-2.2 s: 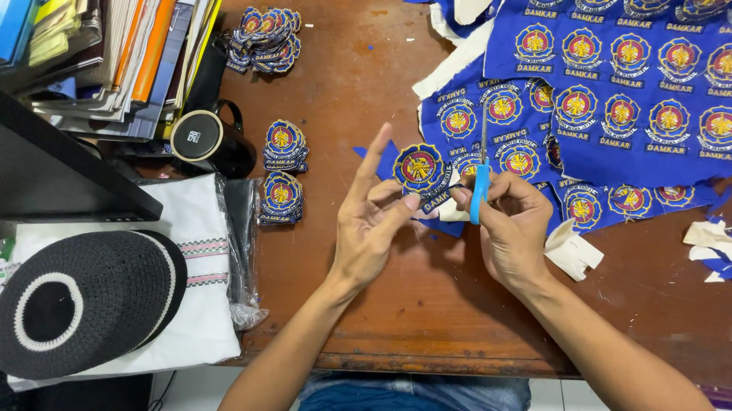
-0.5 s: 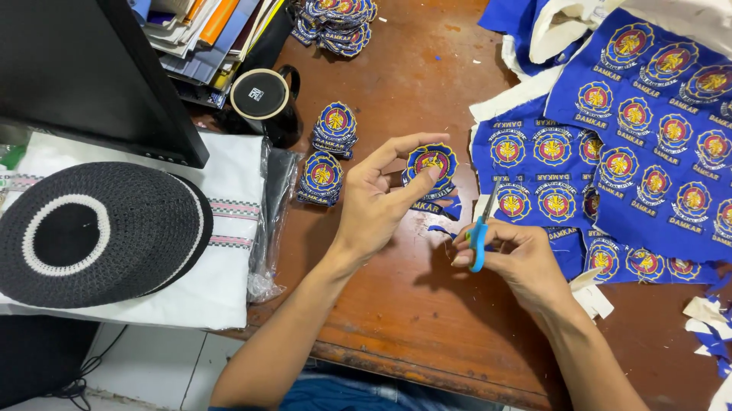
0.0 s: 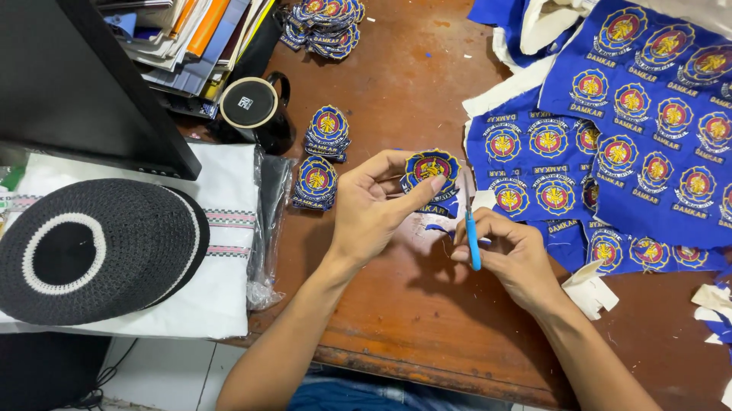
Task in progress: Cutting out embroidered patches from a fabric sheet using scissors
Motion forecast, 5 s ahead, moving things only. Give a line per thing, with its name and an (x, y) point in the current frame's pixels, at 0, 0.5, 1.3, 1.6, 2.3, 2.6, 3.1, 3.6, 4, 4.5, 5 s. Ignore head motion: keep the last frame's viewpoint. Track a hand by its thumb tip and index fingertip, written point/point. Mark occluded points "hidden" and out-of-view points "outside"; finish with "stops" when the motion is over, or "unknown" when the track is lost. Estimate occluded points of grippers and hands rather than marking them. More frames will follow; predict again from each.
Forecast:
blue-handled scissors: (470, 218) (471, 230) (474, 233) (474, 234) (474, 233) (475, 235) (480, 242) (485, 242) (483, 240) (479, 239) (481, 232)
embroidered DAMKAR patch: (431, 180) (438, 188) (447, 198) (447, 197) (445, 198) (444, 204) (453, 214) stops
left hand: (443, 181)/(432, 156) (449, 188)/(434, 162) (460, 198)/(445, 172) (459, 197)/(445, 172) (459, 199)/(443, 173) (462, 200)/(451, 190) (468, 208)/(455, 195) (469, 207)/(457, 197) (470, 205)/(459, 191) (469, 203)/(460, 192) (463, 199)/(454, 188)
right hand: (452, 254)/(462, 252) (459, 269)/(464, 263) (463, 273)/(461, 264) (461, 271)/(460, 265) (463, 269)/(467, 266) (469, 276)/(464, 268) (478, 283)/(458, 273) (479, 278)/(464, 271) (473, 276)/(462, 260) (467, 273)/(453, 250) (464, 260)/(457, 245)

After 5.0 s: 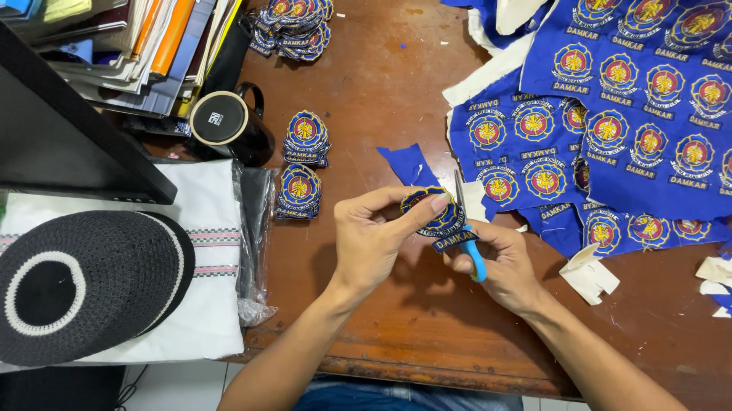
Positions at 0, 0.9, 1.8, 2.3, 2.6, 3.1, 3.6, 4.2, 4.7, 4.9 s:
blue-handled scissors: (467, 228) (483, 190) (477, 200) (460, 225) (455, 227) (449, 230) (448, 228) stops
embroidered DAMKAR patch: (436, 216) (420, 195) (412, 187) (405, 186) (400, 186) (395, 176) stops
left hand: (440, 199)/(431, 188) (437, 196)/(418, 166) (428, 190)/(413, 171) (420, 184)/(411, 173) (403, 188)/(396, 187) (407, 190)/(401, 193) (410, 192)/(398, 197) (412, 189)/(401, 179) stops
right hand: (451, 259)/(444, 243) (468, 218)/(466, 232) (461, 238)/(479, 242) (452, 267)/(469, 260) (450, 269)/(470, 263) (446, 271)/(468, 266) (444, 269)/(465, 266) (434, 269)/(452, 269) stops

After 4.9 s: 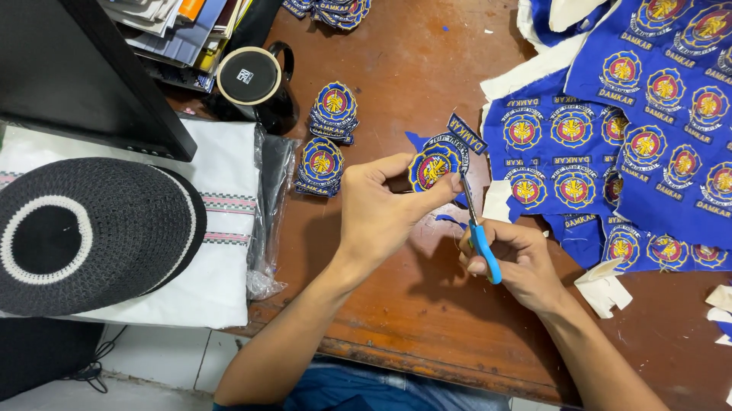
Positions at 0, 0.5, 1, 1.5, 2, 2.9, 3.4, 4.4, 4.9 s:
embroidered DAMKAR patch: (440, 160) (441, 161) (441, 160) (444, 165) (450, 170) (454, 172) (454, 171) (454, 175) (458, 179)
left hand: (460, 180)/(444, 167) (463, 176)/(449, 163) (463, 179)/(447, 164) (468, 181)/(454, 163) (471, 192)/(456, 170) (477, 193)/(459, 162) (475, 192)/(458, 163) (476, 184)/(461, 166) (476, 192)/(458, 171)
right hand: (461, 262)/(478, 266) (462, 263)/(480, 266) (465, 261)/(482, 265) (467, 266)/(484, 267) (474, 265)/(481, 264) (470, 260)/(482, 263) (469, 259)/(484, 263) (475, 270)/(484, 264) (478, 268)/(482, 263)

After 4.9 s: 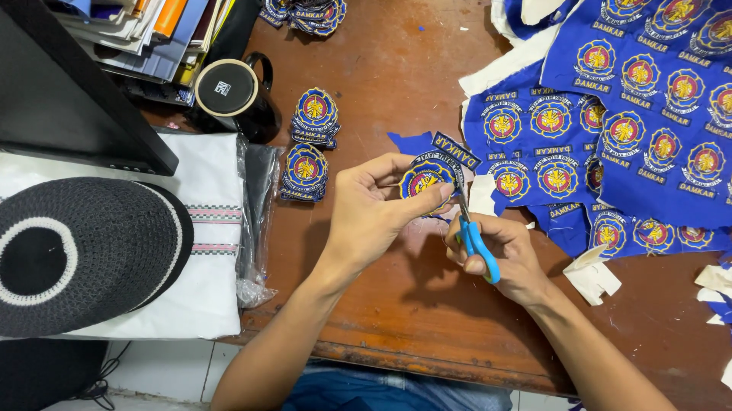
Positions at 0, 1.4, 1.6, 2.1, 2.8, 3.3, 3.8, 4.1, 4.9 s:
blue-handled scissors: (467, 223) (463, 226) (464, 225) (468, 226) (527, 186) (526, 187) (523, 190) (536, 184) (527, 186)
embroidered DAMKAR patch: (432, 177) (432, 190) (436, 197) (434, 190) (466, 215) (470, 220) stops
left hand: (450, 189)/(433, 169) (441, 190)/(421, 183) (447, 196)/(427, 188) (448, 187)/(424, 177) (483, 216)/(469, 189) (489, 204)/(478, 194) (488, 199)/(479, 186) stops
right hand: (458, 263)/(465, 258) (448, 269)/(461, 255) (448, 268)/(461, 254) (459, 269)/(461, 250) (492, 210)/(521, 220) stops

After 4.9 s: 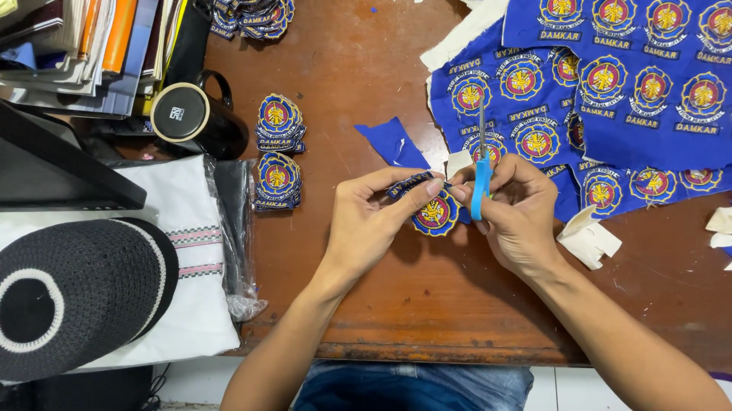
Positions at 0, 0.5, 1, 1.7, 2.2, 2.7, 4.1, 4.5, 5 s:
blue-handled scissors: (483, 161) (480, 160) (469, 167) (437, 214) (439, 210) (437, 211) (428, 212) stops
embroidered DAMKAR patch: (430, 207) (429, 208) (410, 199) (335, 175) (356, 168) stops
left hand: (442, 185)/(436, 171) (449, 189)/(442, 177) (430, 184)/(418, 160) (359, 166)/(341, 146) (377, 189)/(375, 142) (380, 185)/(382, 143) (376, 176)/(374, 135) stops
right hand: (452, 190)/(488, 196) (447, 193)/(484, 195) (441, 201)/(472, 204) (441, 259)/(468, 249) (442, 252)/(466, 248) (438, 252)/(465, 249) (431, 254)/(453, 253) (426, 253)/(457, 252) (421, 253)/(454, 254)

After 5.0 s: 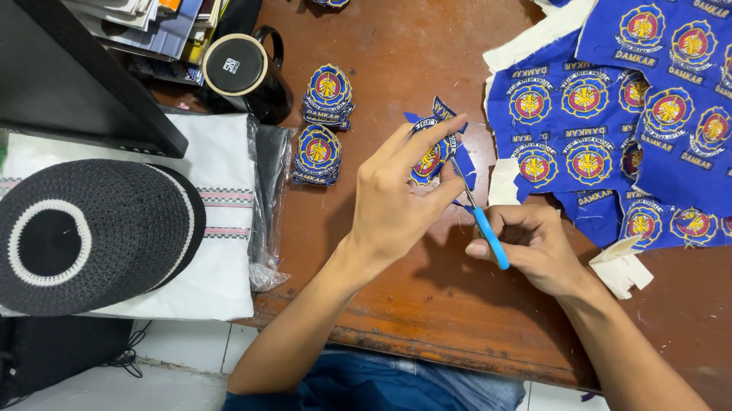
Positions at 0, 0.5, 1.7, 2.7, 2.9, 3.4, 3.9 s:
blue-handled scissors: (477, 210) (477, 207) (509, 193) (484, 212) stops
left hand: (446, 165)/(462, 118) (446, 166)/(464, 118) (462, 176)/(468, 108) (442, 151)/(453, 115) stops
right hand: (470, 251)/(503, 257) (470, 248)/(501, 255) (495, 231)/(522, 243) (479, 255)/(512, 255) (478, 254)/(510, 254) stops

